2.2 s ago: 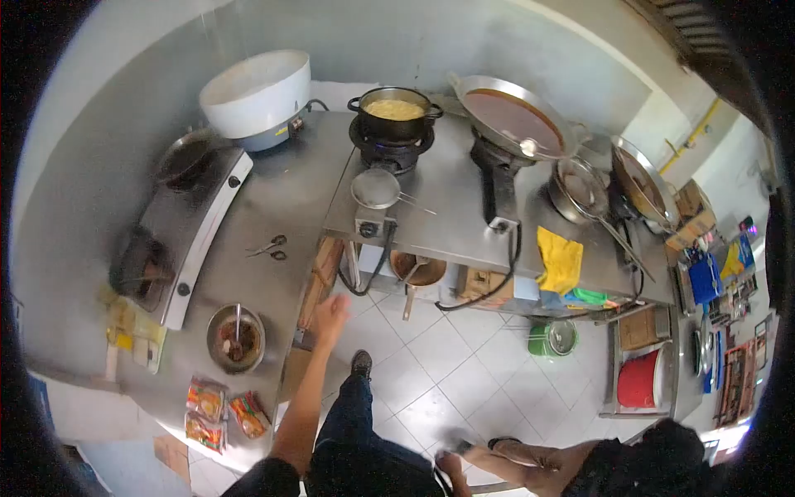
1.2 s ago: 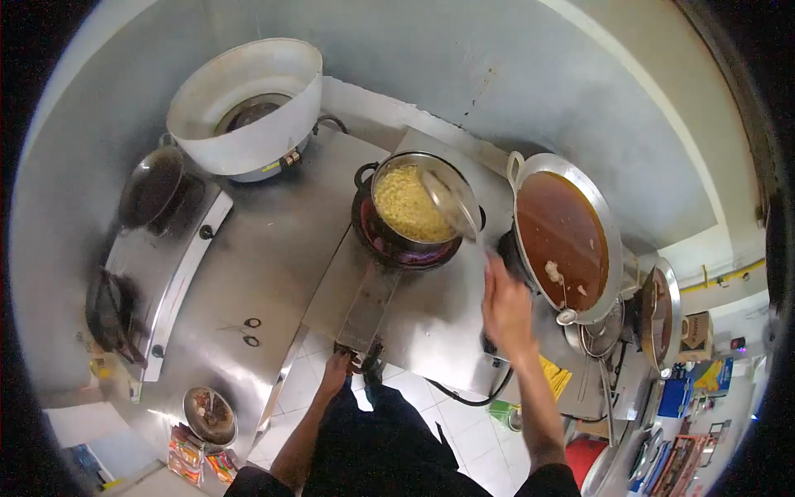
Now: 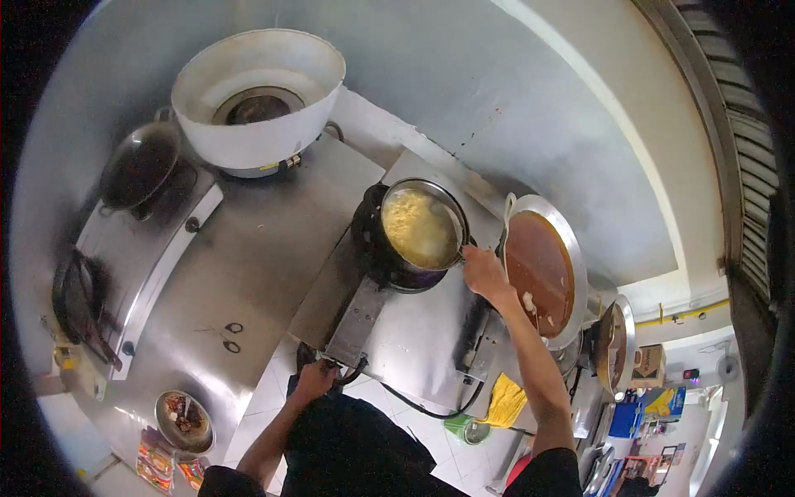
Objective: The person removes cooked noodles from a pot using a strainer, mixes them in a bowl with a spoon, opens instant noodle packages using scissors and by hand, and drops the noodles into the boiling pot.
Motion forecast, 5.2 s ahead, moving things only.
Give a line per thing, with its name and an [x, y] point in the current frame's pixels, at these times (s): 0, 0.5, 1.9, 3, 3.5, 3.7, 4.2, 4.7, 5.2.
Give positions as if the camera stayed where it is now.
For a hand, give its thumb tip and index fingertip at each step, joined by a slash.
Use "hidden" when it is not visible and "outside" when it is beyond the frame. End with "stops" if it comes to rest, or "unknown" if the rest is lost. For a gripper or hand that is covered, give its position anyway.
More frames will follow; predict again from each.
small metal mesh strainer: [435, 231] [418, 222] [420, 232] [415, 225] [423, 220] [427, 222] [435, 229] [452, 235] [470, 232]
steel mixing bowl: [185, 421] [185, 421] [184, 421] [219, 327] [254, 286] stops
metal spoon: [185, 409] [185, 409] [185, 409] [185, 409] [185, 409] [185, 409] [261, 304] [253, 297] [239, 304]
cooked yellow noodles: [407, 220] [407, 215] [408, 228] [404, 213] [407, 214] [407, 217] [413, 220] [429, 220] [442, 214]
left hand: [336, 369]/[329, 367] [336, 370]/[327, 370] [206, 440]/[204, 442] [209, 359]/[197, 355] [221, 301]/[211, 292] [240, 311]/[231, 321] [263, 322]/[269, 334] [253, 313]/[242, 317] [228, 315]/[224, 321]
right hand: [469, 256]/[465, 244] [445, 242]/[437, 244] [472, 248]/[462, 243] [443, 241]/[434, 241] [456, 241]/[448, 248] [461, 246]/[452, 253] [466, 264]/[458, 267] [481, 273]/[471, 276] [498, 273]/[488, 275]

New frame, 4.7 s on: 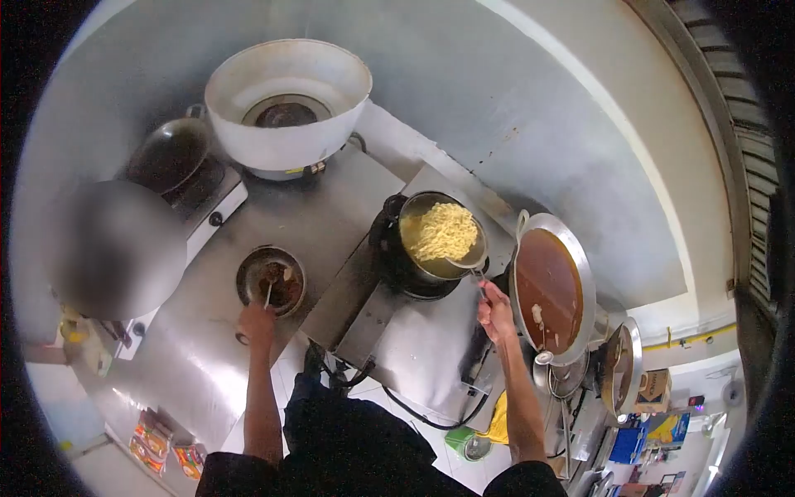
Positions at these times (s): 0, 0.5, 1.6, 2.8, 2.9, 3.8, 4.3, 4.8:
small metal mesh strainer: [465, 245] [482, 242] [520, 222] [567, 191] [565, 191] [548, 204] [577, 173] [548, 193]
steel mixing bowl: [271, 282] [272, 283] [300, 248] [347, 226] [345, 227] [348, 229] [393, 225] [427, 218]
metal spoon: [268, 294] [254, 301] [279, 261] [320, 235] [319, 236] [321, 238] [365, 227] [398, 221]
cooked yellow noodles: [445, 232] [458, 228] [488, 207] [518, 164] [517, 165] [504, 182] [524, 143] [491, 180]
left hand: [268, 308]/[257, 311] [244, 308]/[238, 314] [265, 270]/[262, 274] [306, 237]/[299, 246] [305, 238]/[299, 247] [308, 241]/[302, 246] [357, 226]/[355, 229] [393, 214]/[391, 219]
right hand: [490, 284]/[481, 286] [507, 284]/[497, 286] [548, 272]/[538, 272] [595, 244]/[585, 240] [593, 245]/[582, 240] [574, 255]/[564, 252] [611, 236]/[601, 227] [576, 250]/[564, 247]

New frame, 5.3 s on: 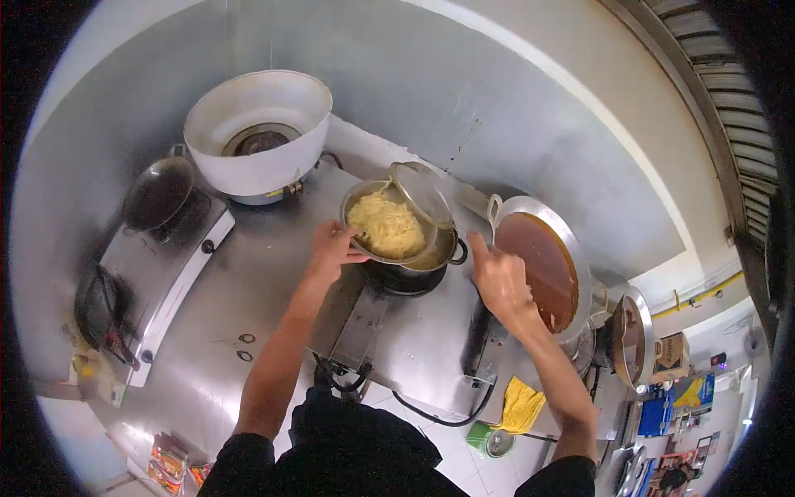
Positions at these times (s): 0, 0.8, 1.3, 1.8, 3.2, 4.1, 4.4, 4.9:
small metal mesh strainer: [424, 195] [435, 229] [407, 226] [416, 224] [484, 188] [487, 182] [506, 162] [530, 123]
steel mixing bowl: [388, 222] [313, 249] [272, 294] [270, 300] [283, 285] [294, 261] [330, 244] [394, 224]
metal spoon: [354, 235] [336, 241] [256, 278] [245, 282] [280, 303] stops
cooked yellow noodles: [386, 225] [342, 232] [273, 283] [274, 271] [274, 271] [295, 257] [328, 243] [387, 223]
left hand: [354, 225]/[353, 230] [277, 271]/[274, 278] [252, 316]/[251, 321] [243, 320]/[246, 327] [253, 299]/[248, 296] [255, 280]/[247, 274] [288, 257]/[281, 251] [350, 221]/[344, 219]
right hand: [483, 255]/[476, 237] [455, 259]/[456, 249] [430, 247]/[421, 249] [446, 255]/[438, 259] [521, 234]/[511, 236] [528, 229]/[518, 231] [556, 214]/[544, 213] [598, 185]/[584, 184]

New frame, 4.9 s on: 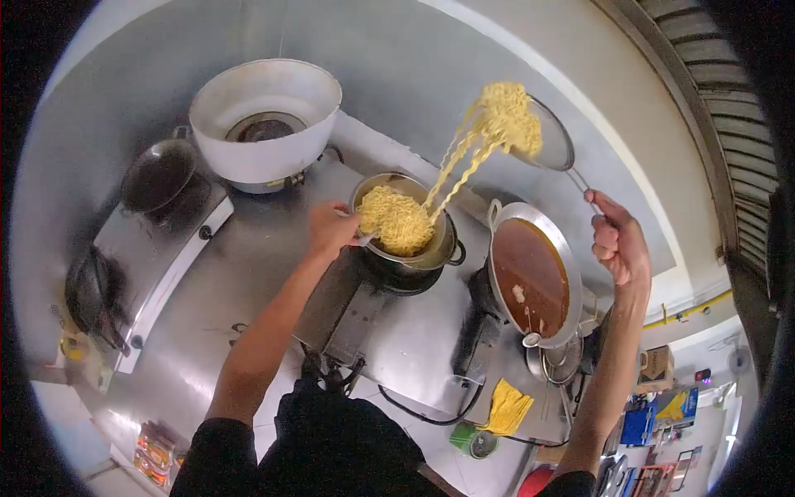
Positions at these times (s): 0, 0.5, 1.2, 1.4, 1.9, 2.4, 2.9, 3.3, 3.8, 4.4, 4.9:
small metal mesh strainer: [543, 135] [442, 203] [433, 224] [426, 222] [419, 222] [427, 235] [408, 228] [425, 233] [403, 228] [433, 229] [326, 261]
steel mixing bowl: [399, 221] [407, 218] [317, 246] [283, 270] [269, 293] stops
cooked yellow noodles: [396, 220] [408, 214] [318, 246] [285, 271] [272, 292] stops
left hand: [358, 216]/[351, 213] [365, 213]/[357, 211] [271, 264]/[265, 260] [249, 293]/[243, 290] [245, 315]/[239, 312] [220, 341]/[216, 340] [222, 399]/[219, 399] [226, 404]/[224, 404] [245, 451]/[239, 449] [234, 429]/[236, 433] [209, 414]/[208, 415]
right hand: [601, 198]/[588, 197] [499, 251]/[494, 238] [460, 259]/[460, 253] [441, 255]/[443, 252] [454, 254]/[449, 252] [449, 260]/[449, 261] [450, 256]/[445, 260] [464, 251]/[463, 249] [441, 252]/[436, 253] [457, 271]/[451, 270] [339, 326]/[337, 313]

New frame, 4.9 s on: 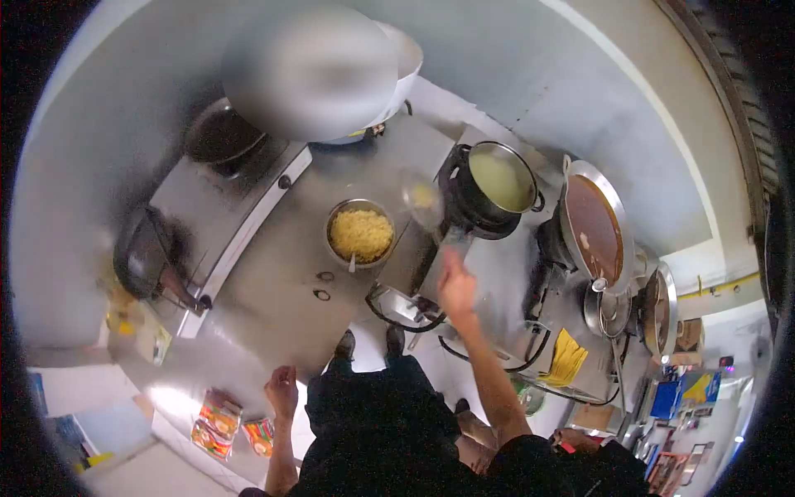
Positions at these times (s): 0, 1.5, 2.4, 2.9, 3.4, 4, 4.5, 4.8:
small metal mesh strainer: [424, 203] [446, 257] stops
steel mixing bowl: [360, 234] [344, 255] [329, 272] [332, 275] [337, 272] [339, 275] stops
metal spoon: [353, 262] [353, 262] [344, 289] [340, 303] [340, 292] [365, 281] [355, 286] [362, 301]
cooked yellow noodles: [361, 234] [361, 234] [361, 234] [331, 274] [335, 271] [340, 277] stops
left hand: [291, 369]/[289, 370] [323, 285]/[323, 286] [312, 304]/[302, 292] [301, 296]/[295, 288] [304, 291]/[300, 283] stops
right hand: [446, 262]/[445, 249] [466, 299]/[472, 290] [331, 271]/[335, 269] [346, 307]/[353, 306] [345, 307]/[347, 304] [371, 282]/[371, 279] [355, 298]/[359, 296] [368, 304]/[372, 302]

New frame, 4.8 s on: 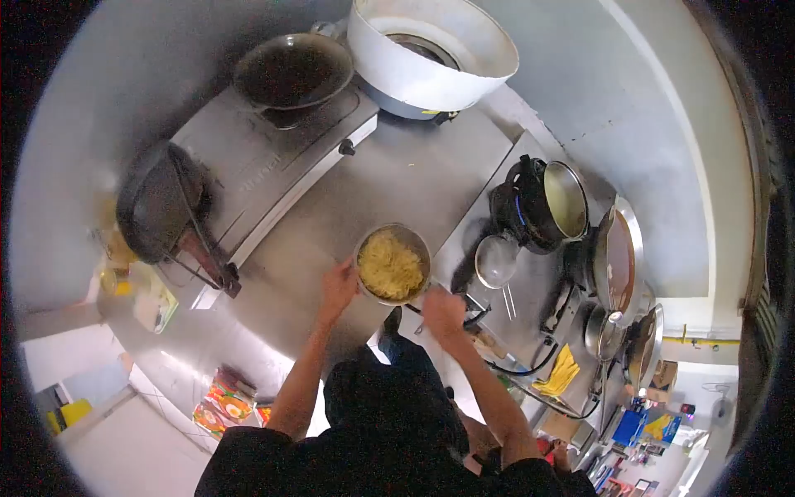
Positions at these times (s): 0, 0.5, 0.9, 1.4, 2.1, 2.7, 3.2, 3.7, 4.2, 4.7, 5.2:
metal spoon: [417, 296] [405, 287] [423, 287] [406, 281] [413, 280] [401, 292] [413, 297] [399, 304] [416, 291] [404, 285] [396, 267]
right hand: [423, 300]/[427, 298] [403, 299]/[406, 296] [426, 285]/[429, 287] [401, 295]/[404, 293] [403, 299]/[404, 299] [405, 304]/[407, 305] [416, 303]/[422, 306] [402, 313]/[405, 316] [421, 293]/[423, 292] [398, 304]/[401, 305] [406, 286]/[410, 285]

